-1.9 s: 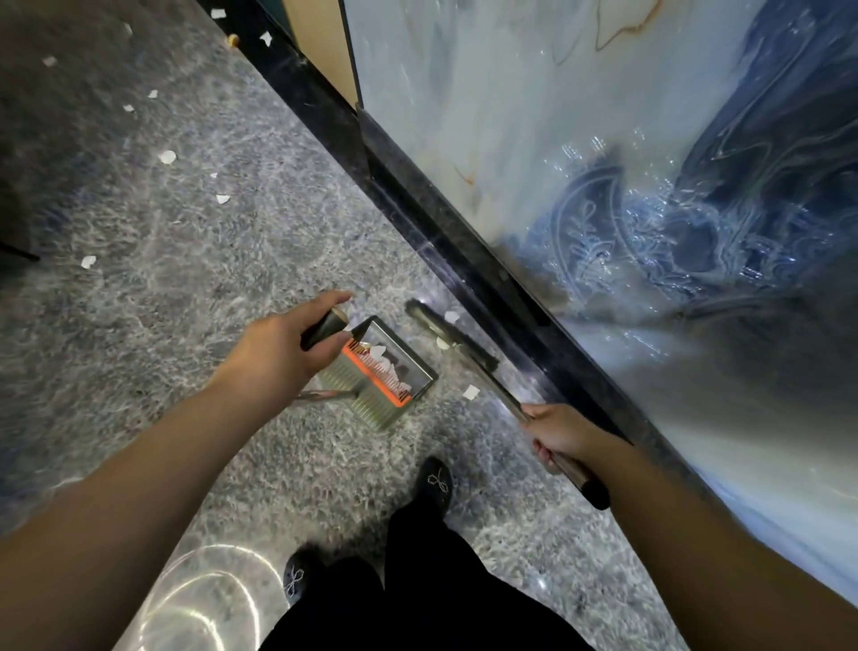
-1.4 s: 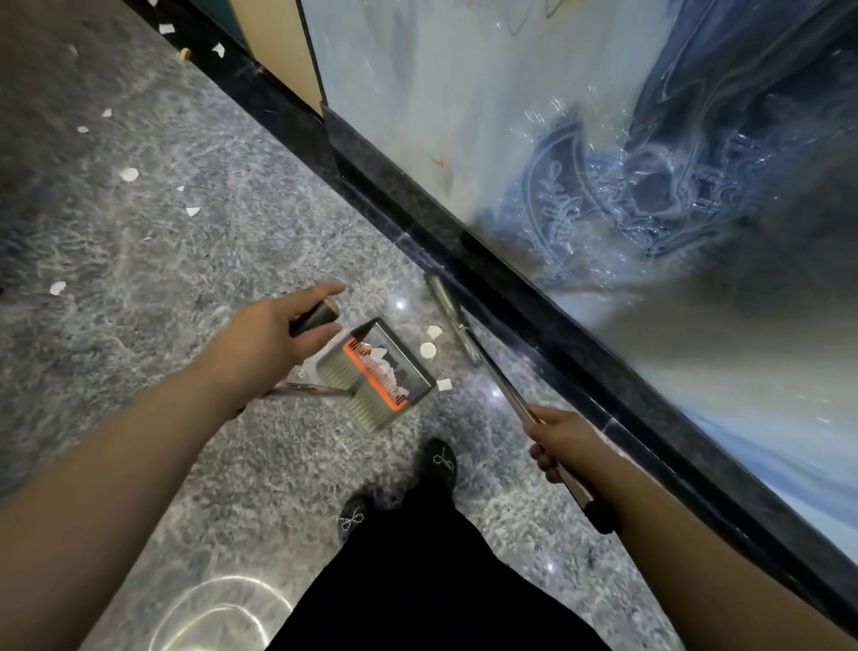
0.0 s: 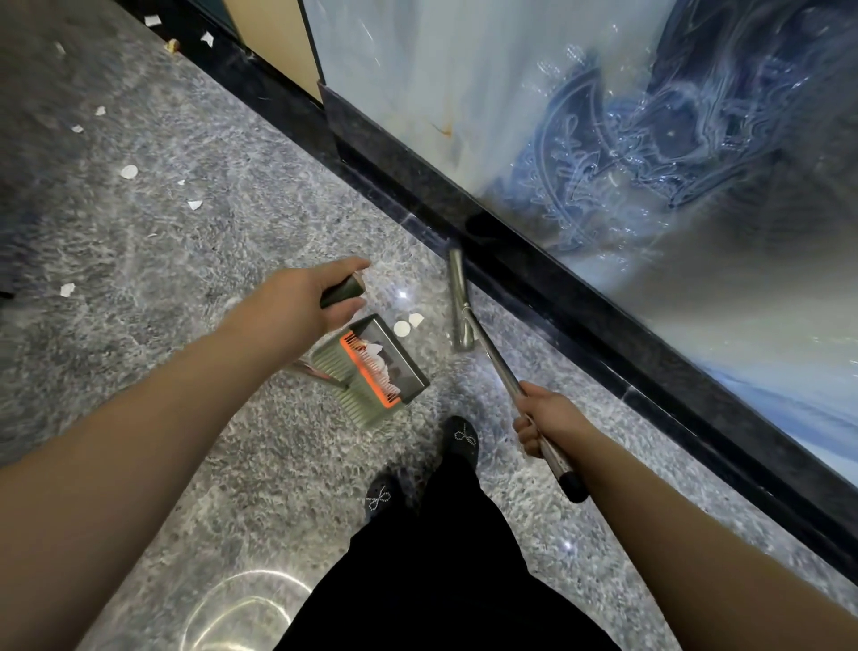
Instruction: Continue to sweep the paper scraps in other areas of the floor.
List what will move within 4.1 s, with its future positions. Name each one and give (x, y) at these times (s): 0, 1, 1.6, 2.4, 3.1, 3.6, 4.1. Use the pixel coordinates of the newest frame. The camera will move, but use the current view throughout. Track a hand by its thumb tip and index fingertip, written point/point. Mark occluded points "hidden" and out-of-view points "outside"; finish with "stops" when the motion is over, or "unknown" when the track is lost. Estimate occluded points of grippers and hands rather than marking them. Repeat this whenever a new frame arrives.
long-handled broom: (497, 362) (507, 356) (441, 370) (399, 368) (383, 309) (202, 267) (31, 197)
green dustpan with orange comb: (370, 370) (362, 373) (344, 383) (326, 374) (272, 374) outside outside
round white paper scrap: (402, 329) (402, 329) (358, 331) hidden hidden hidden hidden
white paper scrap: (416, 319) (416, 319) (373, 330) hidden hidden hidden hidden
left hand: (358, 299)/(367, 257) (336, 323)/(344, 277) (305, 314)/(305, 268) (294, 325)/(294, 280) (186, 337)/(160, 289) outside outside
right hand: (517, 402)/(509, 383) (527, 402)/(517, 385) (474, 404)/(459, 392) (441, 389)/(425, 383) (436, 341)/(423, 319) (257, 276)/(250, 277) (83, 185)/(95, 185)

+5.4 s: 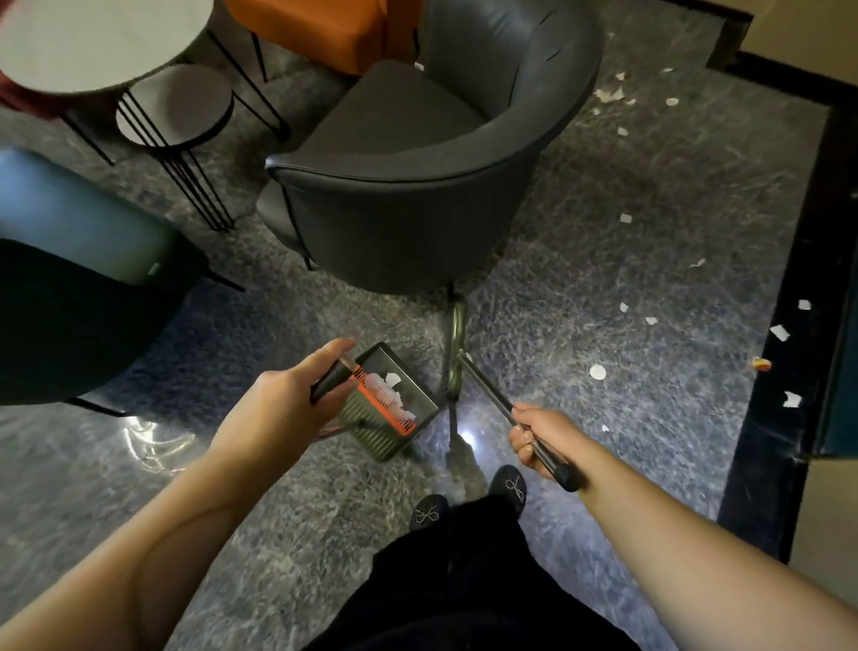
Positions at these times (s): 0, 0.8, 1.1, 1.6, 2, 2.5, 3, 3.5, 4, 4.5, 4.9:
long-handled broom: (488, 387) (573, 432) (633, 461) (603, 419) (521, 388) (511, 390) (574, 416) (718, 431) (789, 417) (791, 489) (805, 425)
green dustpan with orange comb: (385, 401) (499, 363) (573, 367) (533, 374) (426, 381) (412, 382) (481, 380) (649, 375) (742, 369) (768, 343) (776, 316)
left hand: (352, 383)/(346, 333) (467, 352)/(482, 312) (536, 337)/(550, 296) (478, 324)/(486, 282) (391, 346)/(392, 308) (384, 350)/(386, 312) (454, 347)/(459, 310) (608, 335)/(621, 301) (708, 328)/(721, 295) (747, 306)/(767, 274) (750, 268)/(777, 241)
right hand: (513, 416)/(504, 410) (600, 476)/(593, 466) (662, 511)/(654, 500) (629, 469)/(624, 453) (550, 425)/(545, 411) (532, 414)/(527, 410) (601, 448)/(599, 440) (742, 473)/(749, 466) (812, 457)/(809, 445) (811, 538)/(815, 528) (804, 466)/(816, 458)

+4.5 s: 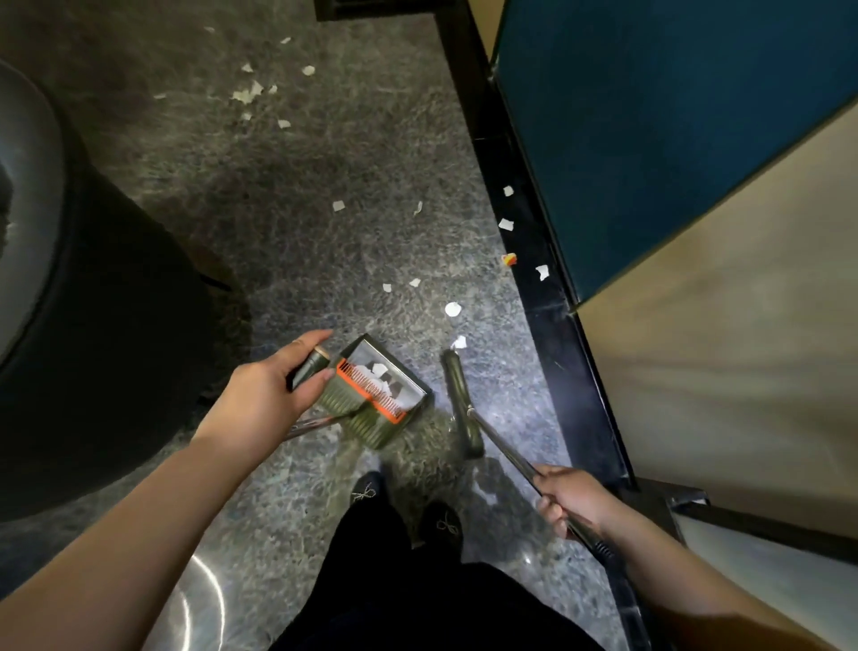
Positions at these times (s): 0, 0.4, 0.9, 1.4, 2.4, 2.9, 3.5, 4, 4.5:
long-handled broom: (507, 450) (496, 373) (518, 292) (571, 260) (569, 238) (547, 233) (600, 206) (594, 200) (573, 203)
green dustpan with orange comb: (371, 392) (375, 347) (409, 276) (435, 246) (460, 196) (441, 200) (489, 169) (499, 160) (485, 174)
orange wrapper scrap: (509, 259) (509, 259) (509, 259) (509, 259) (513, 244) (488, 250) stops
white paper scrap: (542, 271) (542, 271) (542, 271) (542, 271) (542, 271) (542, 271) (552, 245) (530, 213) (543, 141)
left hand: (328, 374)/(328, 328) (324, 319)/(329, 277) (371, 252)/(375, 218) (416, 190)/(422, 165) (445, 155)/(449, 137) (432, 156)/(440, 133) (470, 137)/(471, 120) (473, 134)/(473, 112) (455, 151)/(459, 122)
right hand: (538, 483)/(532, 478) (514, 408)/(512, 402) (536, 320)/(532, 315) (589, 297)/(594, 285) (578, 257)/(572, 256) (563, 268)/(567, 257) (617, 235)/(612, 229) (617, 225)/(622, 214) (597, 233)/(600, 221)

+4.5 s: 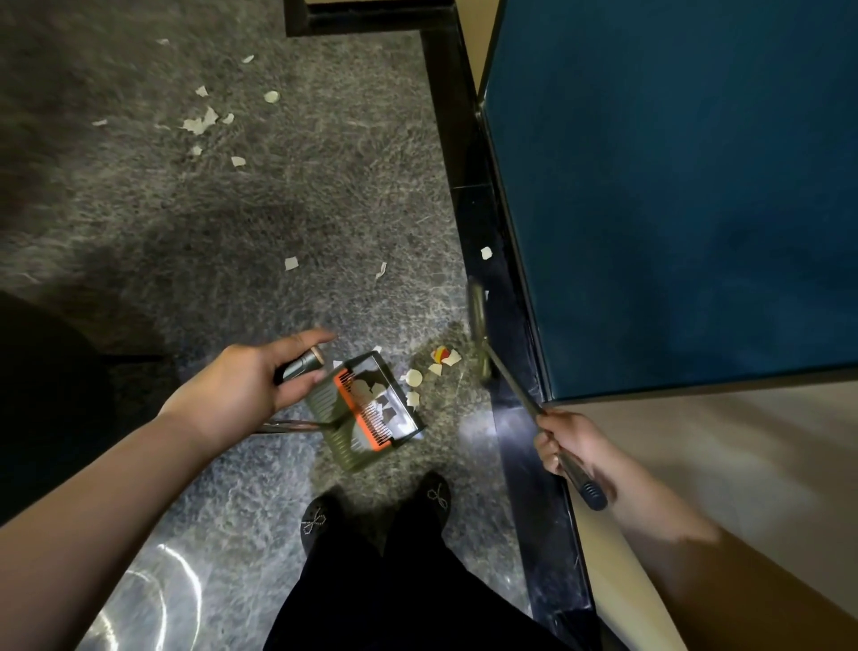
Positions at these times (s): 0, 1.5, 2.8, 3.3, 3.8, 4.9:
long-handled broom: (513, 384) (381, 447) (282, 441) (296, 403) (269, 429) (278, 408)
green dustpan with orange comb: (362, 411) (276, 448) (159, 445) (149, 446) (140, 458) (142, 462)
orange wrapper scrap: (441, 354) hidden hidden (293, 408) stops
round white paper scrap: (413, 378) (361, 397) hidden hidden hidden hidden
left hand: (319, 379)/(332, 331) (250, 399)/(266, 353) (117, 379)/(132, 335) (116, 387)/(131, 342) (117, 396)/(132, 352) (115, 399)/(129, 353)
right hand: (541, 428)/(543, 424) (417, 506)/(417, 506) (315, 484)/(315, 479) (323, 441)/(315, 440) (297, 479)/(287, 480) (302, 442)/(292, 447)

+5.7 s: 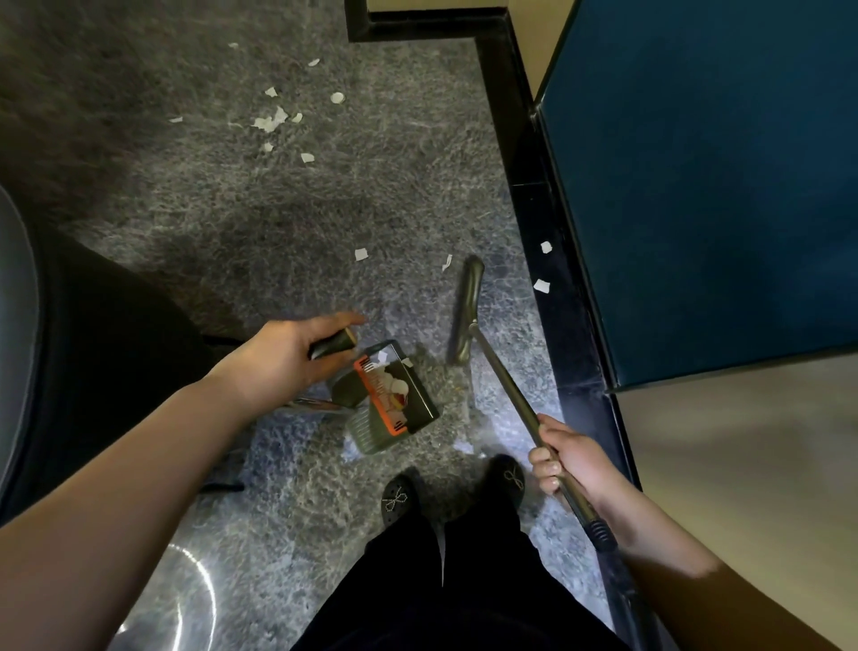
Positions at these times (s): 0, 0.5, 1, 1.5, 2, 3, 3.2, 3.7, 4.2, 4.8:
long-handled broom: (509, 387) (502, 411) (486, 391) (455, 375) (476, 368) (625, 262) (635, 239) (586, 198) (532, 161) (601, 161)
green dustpan with orange comb: (382, 397) (402, 393) (399, 389) (391, 385) (390, 387) (501, 215) (517, 187) (517, 134) (448, 105) (483, 63)
white paper scrap: (542, 286) (542, 286) (542, 286) (542, 286) (542, 286) (542, 286) (542, 286) (509, 268) hidden hidden
left hand: (350, 354)/(367, 314) (386, 328)/(404, 292) (375, 337)/(395, 301) (372, 334)/(385, 297) (372, 333)/(387, 297) (470, 181)/(477, 149) (471, 155)/(476, 118) (459, 106)/(471, 66) (403, 85)/(405, 50) (422, 45)/outside
right hand: (539, 431)/(531, 413) (522, 453)/(524, 464) (519, 431)/(510, 422) (479, 410)/(476, 401) (503, 408)/(497, 394) (644, 289)/(636, 281) (650, 267)/(652, 259) (600, 222)/(610, 213) (551, 191)/(555, 180) (614, 189)/(616, 178)

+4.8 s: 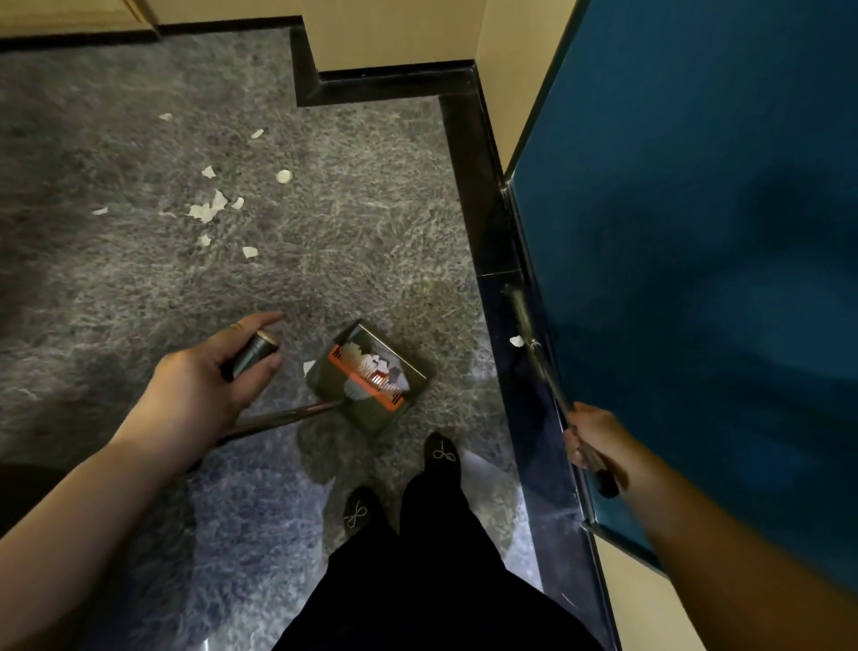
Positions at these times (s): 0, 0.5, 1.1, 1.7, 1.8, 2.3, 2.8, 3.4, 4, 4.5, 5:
long-handled broom: (554, 383) (517, 349) (402, 333) (364, 338) (352, 349) (291, 404) (299, 395) (280, 439) (217, 326) (219, 150) (218, 82)
green dustpan with orange comb: (366, 380) (383, 344) (247, 385) (193, 446) (187, 447) (155, 458) (127, 480) (85, 504) (65, 378) (41, 194) (48, 138)
white paper scrap: (516, 341) (483, 325) (343, 324) (343, 324) (325, 331) hidden hidden hidden hidden hidden hidden
square white paper scrap: (308, 366) (308, 366) (308, 366) (308, 366) (308, 366) (284, 390) (264, 397) (252, 407) (209, 358) (174, 286) (177, 265)
left hand: (280, 361)/(286, 316) (281, 334)/(278, 283) (146, 406)/(115, 356) (93, 414)/(84, 370) (83, 401)/(77, 360) (76, 433)/(64, 388) (55, 456)/(46, 409) (20, 472)/(29, 421) outside outside outside
right hand: (570, 420)/(570, 417) (537, 378)/(539, 377) (430, 352)/(418, 345) (394, 352)/(390, 348) (384, 358)/(382, 353) (323, 416)/(328, 404) (337, 412)/(338, 395) (309, 453)/(316, 436) (263, 337)/(265, 326) (254, 152)/(259, 155) (243, 85)/(253, 91)

